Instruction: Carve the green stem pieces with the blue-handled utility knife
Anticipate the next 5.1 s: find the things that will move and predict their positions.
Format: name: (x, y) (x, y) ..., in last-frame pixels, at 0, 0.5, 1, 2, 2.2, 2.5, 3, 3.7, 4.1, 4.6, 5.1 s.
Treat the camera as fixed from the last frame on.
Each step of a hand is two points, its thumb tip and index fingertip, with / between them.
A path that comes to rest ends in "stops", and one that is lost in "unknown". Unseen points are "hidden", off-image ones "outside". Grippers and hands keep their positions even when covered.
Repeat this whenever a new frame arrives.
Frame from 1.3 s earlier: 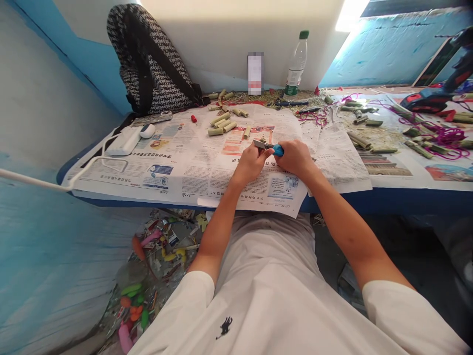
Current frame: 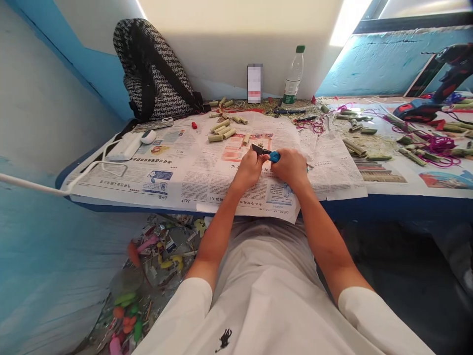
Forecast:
left hand: (273, 151)/(261, 159) (274, 153)/(260, 160) (276, 152)/(259, 158) (275, 150)/(254, 161) (275, 155)/(257, 158) (277, 158)/(259, 157) (277, 158)/(261, 158) (274, 156)/(258, 160) (276, 157)/(257, 164) (276, 156)/(259, 160) (264, 145)/(258, 155)

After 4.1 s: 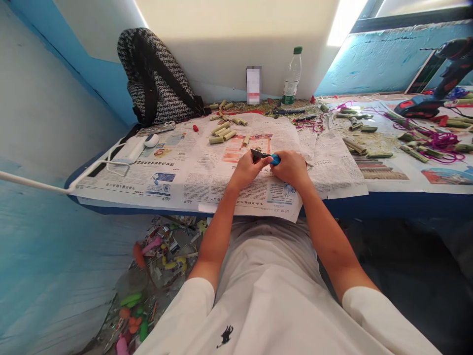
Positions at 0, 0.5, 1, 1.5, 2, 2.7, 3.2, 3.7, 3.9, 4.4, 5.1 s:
blue-handled utility knife: (275, 160) (275, 158) (279, 152) (279, 153) (275, 157) (279, 154) (284, 155) (277, 151) (276, 152) (270, 159) (275, 157)
short green stem piece: (256, 157) (256, 156) (253, 150) (255, 151) (255, 152) (255, 148) (254, 147) (253, 147) (253, 147) (253, 152) (252, 151)
left hand: (275, 157)/(257, 164) (275, 156)/(258, 161) (263, 146)/(257, 156) (263, 151)/(262, 155) (263, 153)/(261, 150) (264, 152)/(261, 147) (261, 150)/(258, 148) unknown
right hand: (274, 163)/(274, 167) (276, 161)/(276, 162) (281, 157)/(281, 159) (280, 158)/(280, 160) (276, 160)/(277, 163) (277, 157)/(278, 162) (278, 156)/(280, 161) (273, 154)/(274, 159) (272, 156)/(273, 161) (265, 161)/(268, 166) (268, 165)/(278, 166)

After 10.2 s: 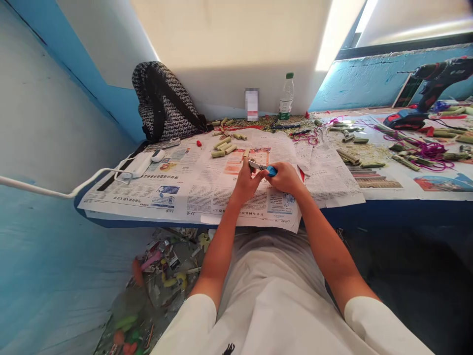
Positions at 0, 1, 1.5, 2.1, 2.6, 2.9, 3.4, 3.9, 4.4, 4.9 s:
left hand: (268, 170)/(255, 169) (271, 171)/(256, 169) (268, 168)/(256, 172) (270, 171)/(257, 169) (268, 170)/(254, 172) (269, 173)/(254, 174) (270, 174)/(253, 175) (275, 178)/(254, 177) stops

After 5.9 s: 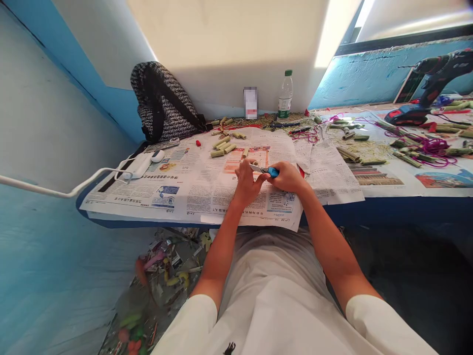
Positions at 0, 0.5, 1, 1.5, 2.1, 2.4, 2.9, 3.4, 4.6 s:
left hand: (271, 173)/(258, 168) (272, 174)/(258, 173) (269, 171)/(256, 167) (269, 172)/(257, 164) (267, 172)/(256, 169) (269, 173)/(257, 173) (269, 173)/(256, 178) (271, 175)/(256, 177) (271, 174)/(252, 179)

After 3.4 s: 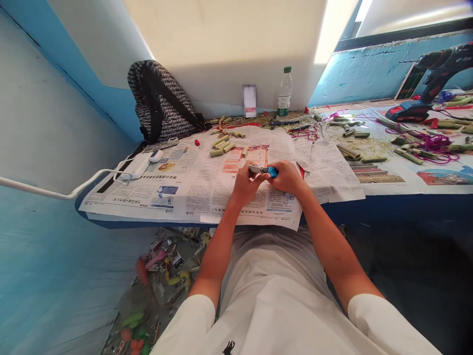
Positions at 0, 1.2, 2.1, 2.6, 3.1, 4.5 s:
blue-handled utility knife: (273, 172) (271, 170) (271, 172) (271, 171) (271, 171) (277, 160)
left hand: (271, 174)/(255, 176) (270, 173)/(252, 179) (271, 175)/(254, 178) (270, 173)/(253, 175) (271, 175)/(254, 177) (251, 169)/(252, 159)
right hand: (265, 177)/(275, 178) (266, 175)/(271, 178) (264, 177)/(272, 181) (266, 175)/(270, 179) (266, 176)/(269, 179) (269, 160)/(277, 159)

